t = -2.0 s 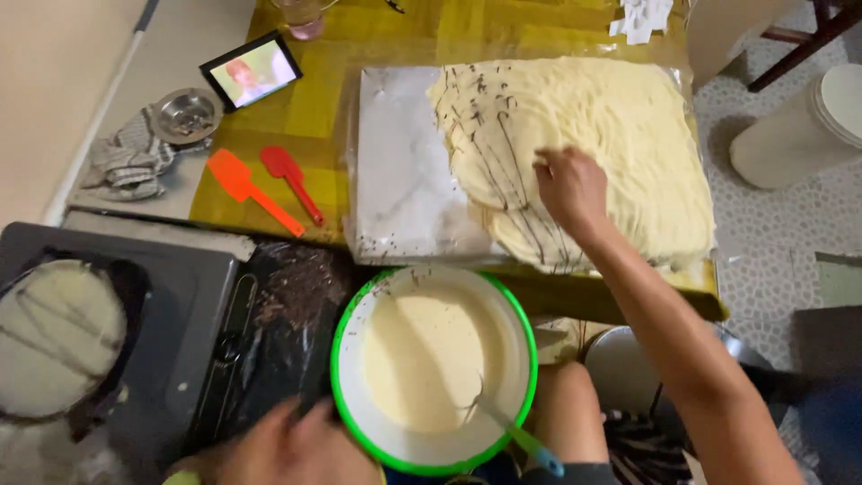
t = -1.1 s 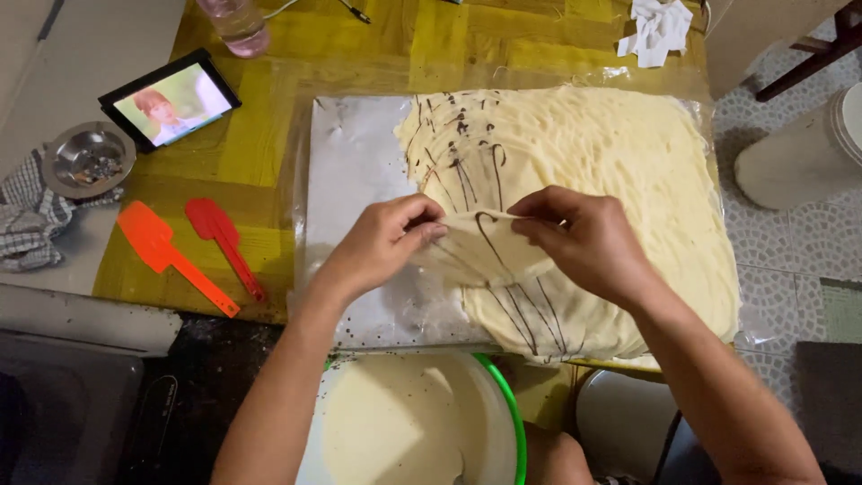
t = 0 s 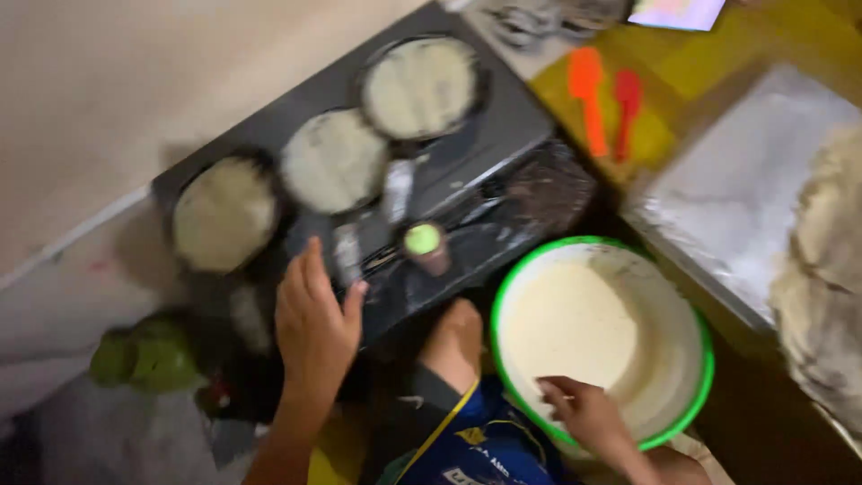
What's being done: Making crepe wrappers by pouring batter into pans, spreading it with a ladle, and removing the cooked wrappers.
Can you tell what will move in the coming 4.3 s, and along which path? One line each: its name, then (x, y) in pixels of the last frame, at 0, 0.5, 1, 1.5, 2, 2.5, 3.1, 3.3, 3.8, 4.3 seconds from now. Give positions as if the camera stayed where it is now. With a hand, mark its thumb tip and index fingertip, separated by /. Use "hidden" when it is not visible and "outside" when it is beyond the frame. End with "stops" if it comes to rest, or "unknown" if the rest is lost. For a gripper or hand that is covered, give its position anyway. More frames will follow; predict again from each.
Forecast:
small frying pan with wrapped handle: (225, 216) (179, 238) outside (70, 253) (749, 237) outside (819, 148) (464, 203) (282, 278) (558, 395)
small frying pan with wrapped handle: (334, 162) (279, 182) (197, 202) (214, 235) stops
chocolate squeeze bottle with green cap: (427, 248) (427, 248) (427, 248) (427, 248) (427, 248) (427, 248) (427, 248) (429, 245) (433, 240) (634, 389)
thin crepe with chocolate zigzag: (225, 216) (187, 233) outside (105, 240) (729, 228) (784, 234) (839, 239) stops
thin crepe with chocolate zigzag: (334, 162) (273, 183) (179, 206) hidden hidden hidden hidden (212, 227) stops
left hand: (366, 286)/(324, 246) (246, 309)/(268, 318) (145, 376)/(153, 399) (217, 382)/(225, 394) (582, 431)/(535, 425) (586, 426)/(559, 425) (576, 377)/(569, 336) (520, 382)/(504, 359) (311, 405)/(307, 414) (488, 447)/(470, 461)
right hand: (544, 387)/(536, 384) (343, 251)/(355, 272) (294, 280)/(299, 298) (263, 307)/(281, 294) (642, 371)/(638, 355) outside (744, 309)/(740, 335) (526, 338)/(478, 360) (404, 251)/(451, 227) (637, 412)/(641, 380)

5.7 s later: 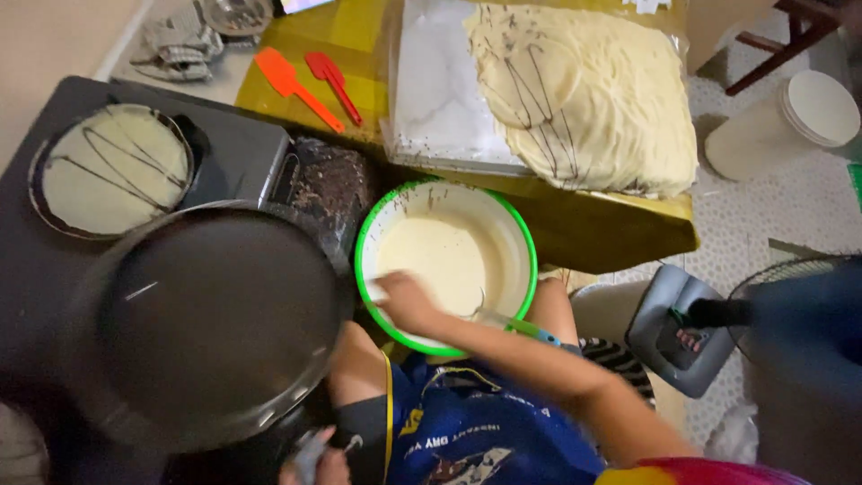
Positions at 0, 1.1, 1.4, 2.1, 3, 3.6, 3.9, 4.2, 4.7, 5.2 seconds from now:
small frying pan with wrapped handle: hidden (425, 248) (396, 236) (460, 230) (442, 241) (427, 268) (415, 260) (428, 233) (393, 239) (109, 160)
small frying pan with wrapped handle: (112, 170) (112, 170) (112, 170) (112, 170) (112, 170) (112, 170) (112, 170) (112, 170) (105, 148) (348, 96)
metal ladle with green handle: (505, 321) (486, 258) (483, 223) (479, 248) (525, 242) (501, 309) (496, 308) (511, 310) stops
thin crepe with chocolate zigzag: (114, 170) (114, 170) (114, 170) (114, 170) (114, 170) (114, 170) (114, 170) (114, 170) (104, 148) (343, 95)
right hand: (373, 314)/(375, 286) (564, 295)/(550, 266) (557, 266)/(547, 236) (553, 291)/(544, 262) (595, 282)/(585, 257) (530, 324)/(534, 306) (512, 307)/(524, 280) (269, 262)/(311, 267) (148, 236)/(158, 216) (451, 181)/(443, 194)

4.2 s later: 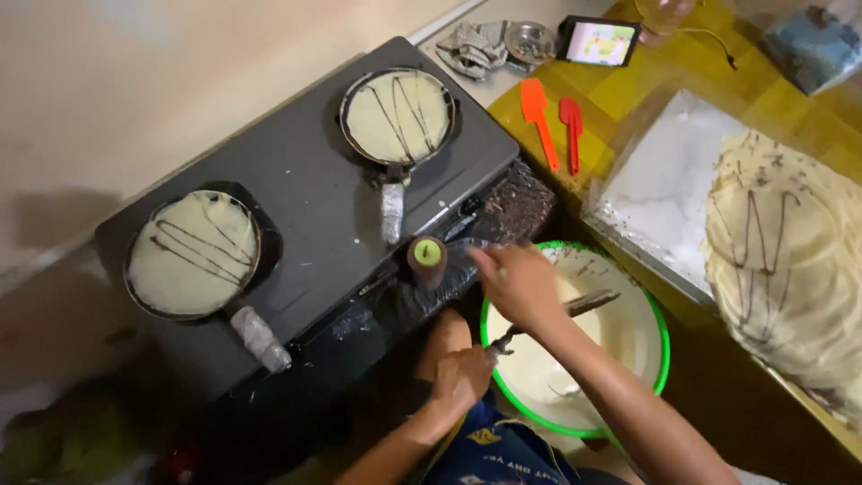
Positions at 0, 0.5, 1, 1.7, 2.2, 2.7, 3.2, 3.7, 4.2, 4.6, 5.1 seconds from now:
small frying pan with wrapped handle: (582, 306) (554, 292) (400, 117) (400, 109) stops
small frying pan with wrapped handle: (397, 117) (398, 106) (598, 163) (787, 219) (805, 191) (423, 190) (365, 268) (594, 369) (584, 347) (234, 243) (487, 281)
metal ladle with green handle: (572, 393) (572, 393) (572, 393) (572, 393) (572, 393) (572, 393) (572, 393) (572, 393) (572, 393) (588, 409) (606, 426)
chocolate squeeze bottle with green cap: (427, 263) (427, 263) (427, 263) (427, 263) (427, 263) (450, 255) (475, 247) (657, 374) (684, 422) (449, 275) (414, 270)
thin crepe with chocolate zigzag: (397, 117) (398, 106) (596, 161) (707, 211) (772, 240) stops
left hand: (492, 359)/(484, 368) (499, 378)/(509, 372) (398, 186)/(403, 209) unknown
right hand: (470, 253)/(488, 274) (400, 184)/(408, 172) (656, 283)/(638, 289) (811, 332)/(843, 299) (859, 311)/outside (496, 318)/(473, 335) (448, 259)/(479, 243) (651, 402)/(652, 379) (638, 424)/(687, 419) (434, 299)/(458, 260) (586, 410)/(583, 417)

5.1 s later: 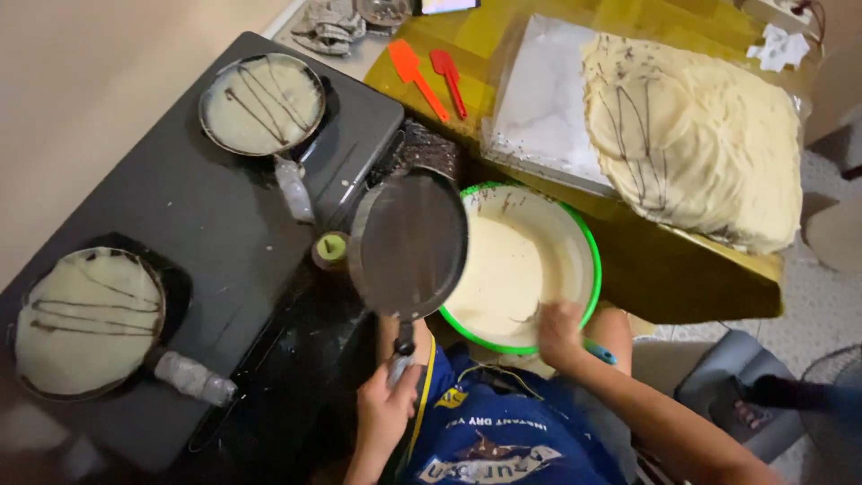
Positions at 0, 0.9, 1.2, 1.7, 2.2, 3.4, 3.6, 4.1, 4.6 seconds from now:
small frying pan with wrapped handle: (409, 242) (531, 252) (503, 228) (491, 225) (550, 264) (592, 238) (613, 251) (619, 252) (598, 251)
metal ladle with green handle: (566, 334) (581, 280) (575, 244) (569, 244) (578, 248) (651, 258) (640, 230) (642, 224) (630, 231)
left hand: (414, 368)/(412, 375) (460, 304)/(449, 324) (445, 286)/(440, 312) (474, 327)/(478, 343) (482, 298)/(469, 322) (491, 332)/(485, 348) (497, 338)/(492, 357) (505, 348)/(499, 365) (484, 334)/(473, 344)
right hand: (545, 327)/(545, 334) (639, 324)/(622, 295) (628, 299)/(615, 268) (643, 299)/(617, 275) (623, 303)/(615, 275) (724, 333)/(701, 299) (695, 293)/(677, 268) (698, 287)/(678, 266) (664, 300)/(675, 272)

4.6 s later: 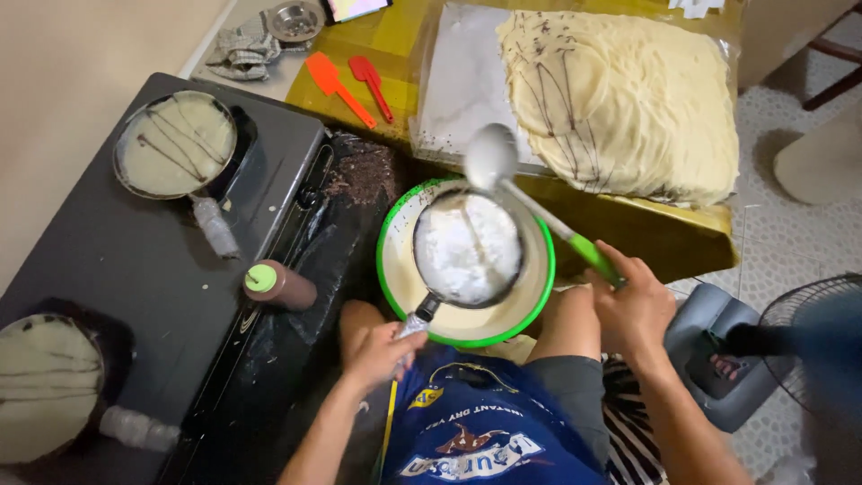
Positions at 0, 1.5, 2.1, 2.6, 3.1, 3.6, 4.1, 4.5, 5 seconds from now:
small frying pan with wrapped handle: (40, 388) outside (284, 224) (590, 55) (573, 62) (258, 207) (184, 348) (421, 276) (496, 277)
small frying pan with wrapped handle: (467, 248) (258, 231) (39, 379) (57, 385) stops
metal ladle with green handle: (541, 213) hidden hidden (528, 321) stops
chocolate squeeze bottle with green cap: (280, 286) (280, 286) (280, 286) (280, 286) (280, 286) (291, 279) (303, 273) (504, 265) (565, 313)
thin crepe with chocolate zigzag: (40, 388) outside (289, 222) (445, 153) (563, 102) stops
left hand: (424, 336)/(417, 347) (246, 346)/(255, 350) (134, 431)/(165, 420) unknown
right hand: (591, 274)/(598, 244) (44, 451)/(57, 457) (403, 304)/(378, 301) (606, 186)/(620, 156) (627, 151)/(635, 108) (383, 286)/(356, 308) (291, 298)/(305, 257) (478, 289)/(504, 253) (535, 327)/(567, 303)

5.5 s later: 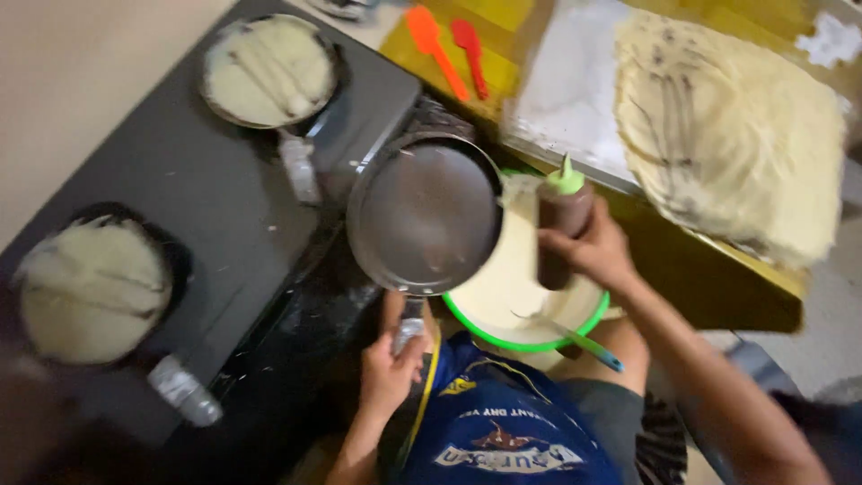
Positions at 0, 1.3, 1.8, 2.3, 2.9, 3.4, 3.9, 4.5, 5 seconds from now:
small frying pan with wrapped handle: (426, 214) (642, 306) (591, 271) (464, 253) (497, 245) (490, 224) (492, 226) (536, 275) (563, 265)
metal ladle with green handle: (568, 334) (568, 334) (568, 334) (544, 324) (591, 309) (591, 254) (585, 262) (589, 279) (655, 282)
chocolate squeeze bottle with green cap: (562, 222) (348, 232) stops
left hand: (422, 339)/(419, 342) (557, 394)/(541, 384) (526, 364)/(511, 374) (438, 347)/(420, 365) (458, 316)/(433, 322) (457, 287)/(446, 311) (482, 332)/(482, 346) (504, 303)/(483, 320) (494, 335)/(485, 345)
right hand: (535, 238)/(558, 201) (796, 416)/(793, 429) (688, 439)/(686, 436) (566, 335)/(564, 332) (642, 351)/(650, 332) (647, 317)/(644, 288) (669, 330)/(656, 313) (628, 330)/(636, 309) (702, 346)/(709, 326)

